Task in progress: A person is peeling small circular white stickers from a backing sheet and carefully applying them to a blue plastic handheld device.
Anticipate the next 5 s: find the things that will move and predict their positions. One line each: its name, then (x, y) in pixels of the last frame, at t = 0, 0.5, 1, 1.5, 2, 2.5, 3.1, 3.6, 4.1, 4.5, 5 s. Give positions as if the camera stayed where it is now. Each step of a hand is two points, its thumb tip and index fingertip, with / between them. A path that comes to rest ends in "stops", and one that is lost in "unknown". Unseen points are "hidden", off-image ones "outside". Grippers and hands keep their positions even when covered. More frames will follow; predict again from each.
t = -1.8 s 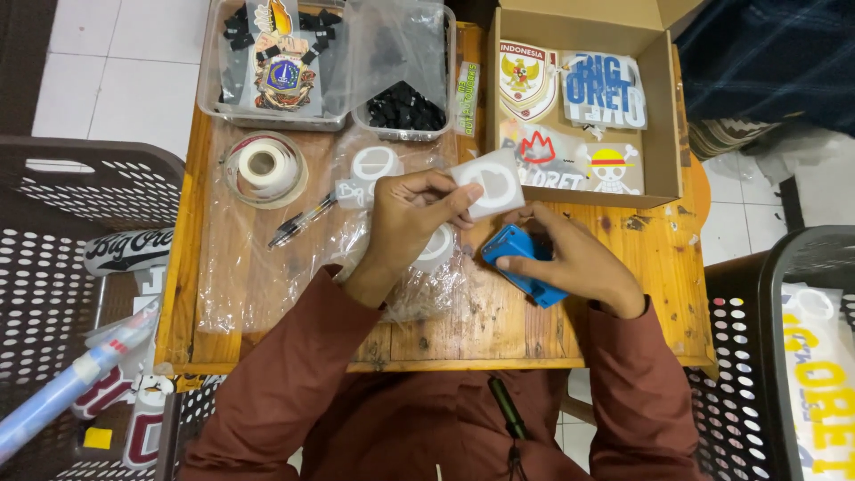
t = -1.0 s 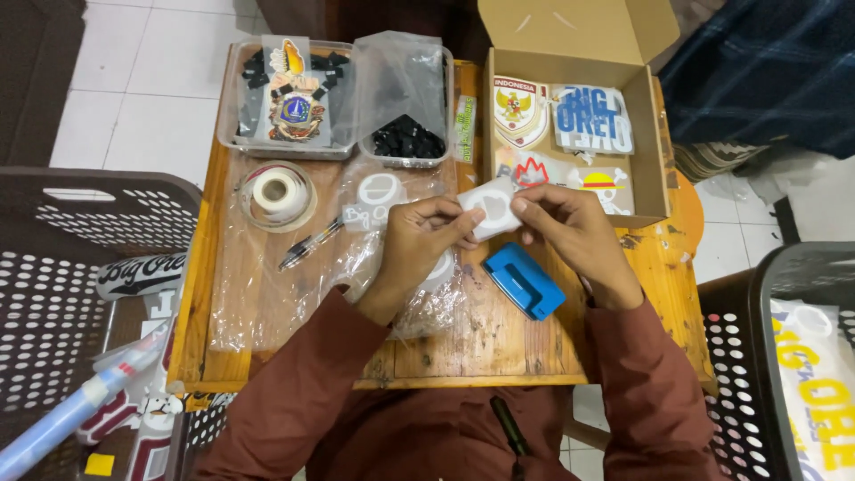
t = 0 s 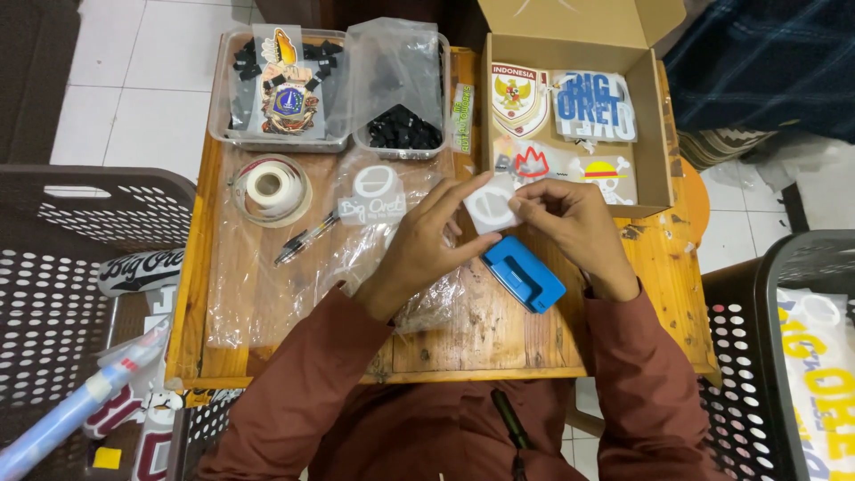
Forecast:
stack of white round-logo stickers: (492, 204) (485, 225) (483, 208) (486, 210) (480, 202) (480, 201) (478, 198) (479, 200) (489, 197) (488, 197) (481, 198)
left hand: (495, 241)/(487, 176) (480, 222)/(485, 197) (474, 204)/(474, 175) (477, 208)/(470, 181) (469, 199)/(453, 176) (474, 203)/(463, 170) (473, 203)/(464, 165) (474, 203)/(462, 170) (458, 200)/(470, 170) (462, 197)/(464, 164) (461, 196)/(452, 167)
right hand: (512, 204)/(508, 197) (503, 221)/(498, 211) (505, 209)/(500, 207) (512, 198)/(503, 207) (511, 209)/(496, 205) (509, 217)/(500, 202) (511, 213)/(504, 201) (507, 215)/(502, 201) (515, 207)/(513, 193) (518, 207)/(523, 178) (527, 193)/(531, 177)

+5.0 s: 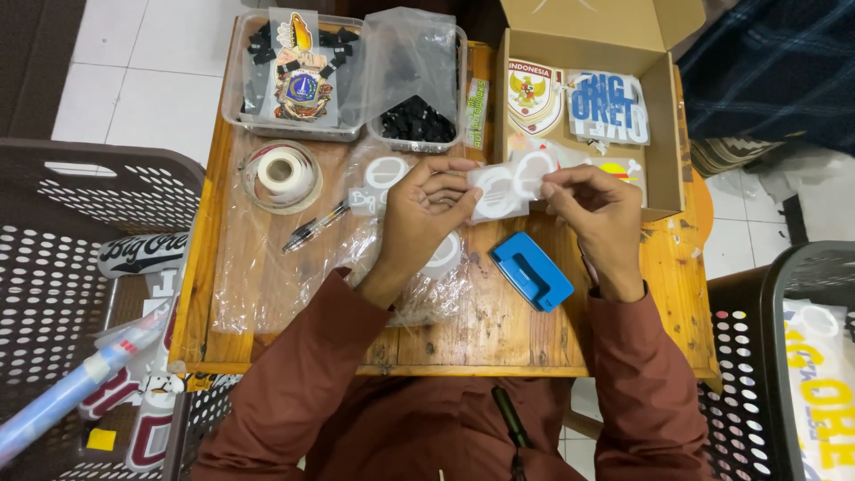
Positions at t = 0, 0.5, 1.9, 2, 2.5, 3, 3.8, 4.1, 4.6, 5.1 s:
stack of white round-logo stickers: (496, 194) (506, 203) (510, 204) (511, 203) (512, 204) (512, 204) (515, 203) (513, 204) (512, 204) (498, 194)
single white round-logo sticker: (536, 172) (530, 150) (534, 144) (533, 144) (534, 146) (535, 144) (538, 144) (536, 145) (534, 146) (524, 176)
left hand: (476, 191)/(469, 162) (493, 203)/(485, 163) (486, 202)/(489, 170) (488, 203)/(490, 169) (489, 202)/(495, 172) (487, 202)/(495, 171) (490, 205)/(498, 173) (489, 208)/(491, 171) (486, 210)/(489, 195) (475, 197)/(475, 185)
right hand: (542, 191)/(546, 175) (527, 200)/(546, 153) (528, 200)/(549, 148) (528, 199)/(548, 148) (527, 199)/(549, 148) (529, 197)/(550, 147) (529, 198)/(551, 147) (527, 199)/(550, 149) (524, 199)/(547, 152) (529, 197)/(540, 180)

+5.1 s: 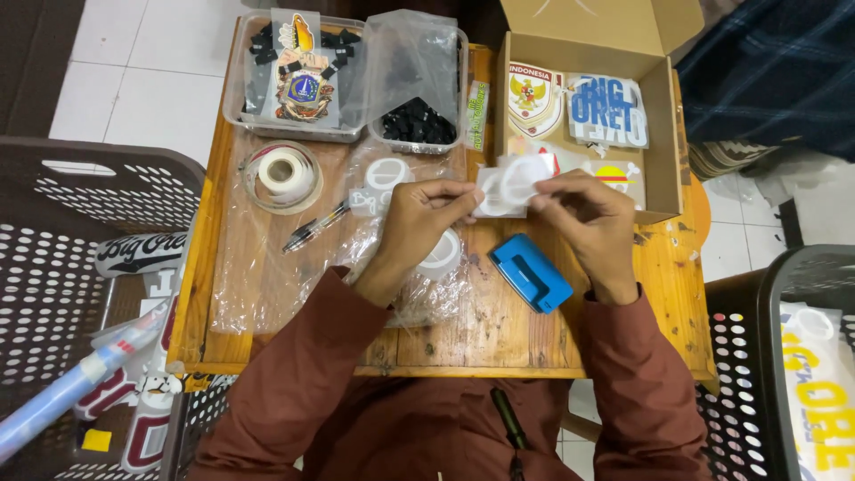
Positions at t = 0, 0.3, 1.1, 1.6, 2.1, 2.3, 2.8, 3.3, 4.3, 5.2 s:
stack of white round-logo stickers: (500, 195) (504, 193) (517, 208) (519, 206) (518, 205) (519, 205) (515, 206) (512, 207) (506, 218) (499, 215)
left hand: (477, 199)/(477, 186) (479, 201)/(481, 187) (491, 217)/(496, 202) (493, 217)/(497, 202) (491, 216)/(495, 201) (491, 216)/(495, 201) (489, 211)/(494, 199) (490, 208)/(493, 199) (494, 212)/(495, 185) (481, 209)/(488, 172)
right hand: (531, 199)/(541, 182) (516, 206)/(520, 191) (513, 205)/(531, 179) (516, 204)/(525, 174) (516, 203)/(525, 173) (513, 204)/(522, 171) (529, 190)/(525, 173) (525, 188)/(520, 174) (516, 200)/(506, 187) (512, 199)/(505, 186)

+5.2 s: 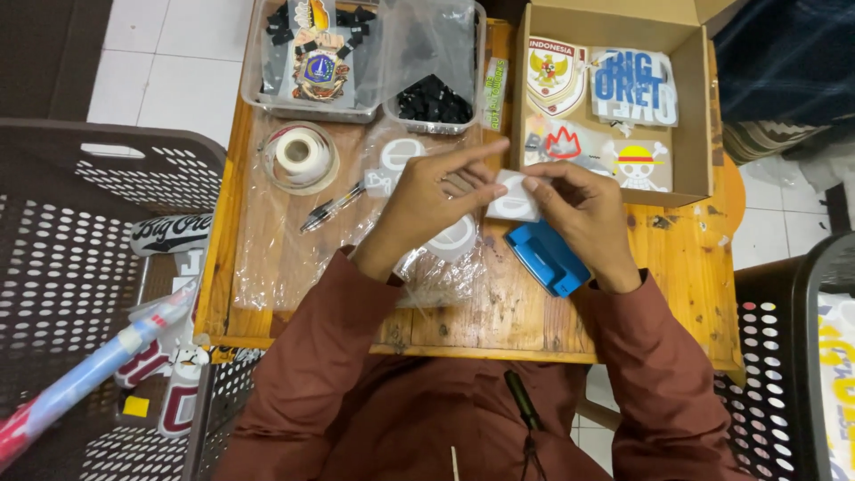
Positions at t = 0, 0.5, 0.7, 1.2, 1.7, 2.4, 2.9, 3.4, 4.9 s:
blue hole punch: (548, 258) (548, 258) (548, 258) (548, 258) (548, 258) (548, 258) (548, 258) (548, 258) (551, 222)
stack of white round-logo stickers: (514, 195) (526, 187) (526, 186) (524, 191) (525, 189) (522, 189) (520, 194) (522, 189) (509, 242)
pile of white round-logo stickers: (452, 237) (452, 237) (440, 236) (435, 228) (430, 215) (437, 229) (438, 237) (440, 244) (440, 244)
left hand: (496, 189)/(503, 150) (448, 259)/(436, 200) (443, 256)/(426, 192) (425, 227)/(428, 195) (421, 218)/(420, 175) (421, 226)/(421, 195) (491, 209)/(484, 181) (512, 181)/(512, 171) (507, 228)/(508, 225)
right hand: (528, 178)/(522, 165) (542, 171)/(541, 157) (542, 171)/(540, 157) (539, 173)/(536, 161) (542, 174)/(539, 161) (539, 169)/(536, 158) (531, 174)/(529, 162) (534, 172)/(533, 161) (541, 246)/(555, 190)

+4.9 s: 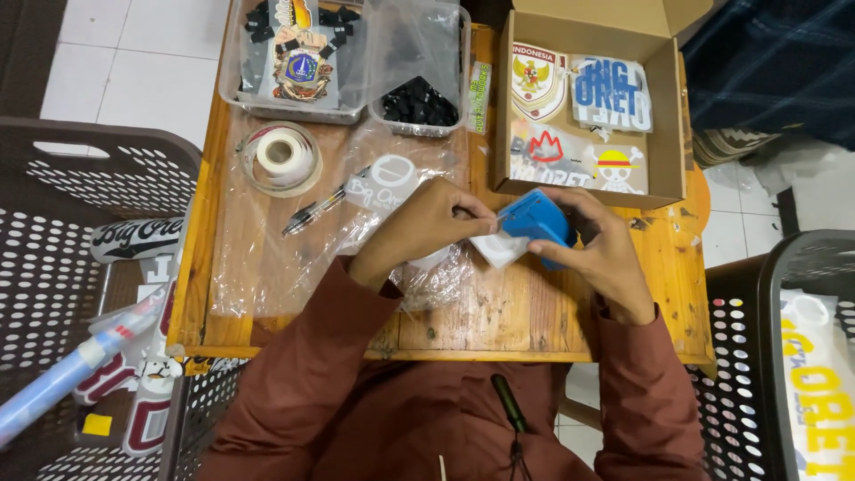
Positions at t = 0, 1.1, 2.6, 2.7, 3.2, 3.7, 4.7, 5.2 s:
blue hole punch: (538, 224) (549, 242) (530, 259) stops
stack of white round-logo stickers: (498, 244) (544, 222) (508, 197) (513, 195) (528, 206) stops
left hand: (496, 231)/(497, 228) (513, 232)/(516, 232) (496, 187)/(490, 170) (500, 186)/(494, 169) (513, 198)/(507, 181) (513, 201)/(509, 182) stops
right hand: (529, 249)/(541, 194) (543, 258)/(569, 224) (515, 263)/(517, 228) (522, 250)/(527, 216) (564, 198)/(559, 190) (555, 204)/(557, 195) (552, 205)/(557, 177) (553, 203)/(558, 180)

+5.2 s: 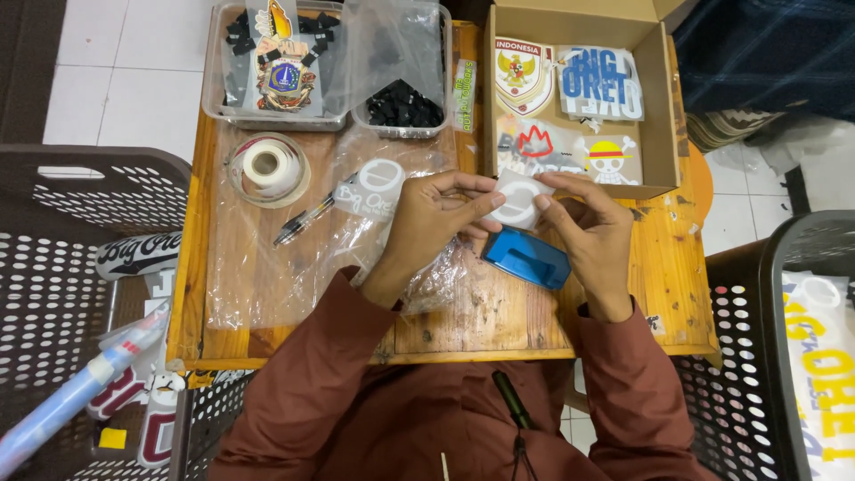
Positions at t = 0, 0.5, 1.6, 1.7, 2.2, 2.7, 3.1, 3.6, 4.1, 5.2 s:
blue hole punch: (528, 258) (528, 258) (528, 258) (528, 258) (528, 258) (528, 258) (528, 258) (528, 258) (527, 262) (558, 237)
stack of white round-logo stickers: (517, 200) (519, 204) (518, 209) (519, 208) (522, 211) (523, 209) (518, 211) (517, 210) (511, 214) (517, 266)
left hand: (501, 202)/(496, 186) (504, 206)/(500, 185) (500, 204)/(507, 175) (500, 204)/(508, 174) (502, 209)/(510, 180) (500, 208)/(505, 191) (495, 212)/(497, 201) (494, 209)/(495, 199) (490, 211)/(493, 197) (514, 260)/(513, 256)
right hand: (541, 199)/(545, 175) (541, 198)/(544, 175) (538, 198)/(540, 176) (538, 198)/(539, 177) (539, 199)/(541, 179) (540, 197)/(541, 180) (536, 198)/(538, 181) (537, 199)/(540, 177) (525, 254)/(545, 253) (549, 274)/(565, 202)

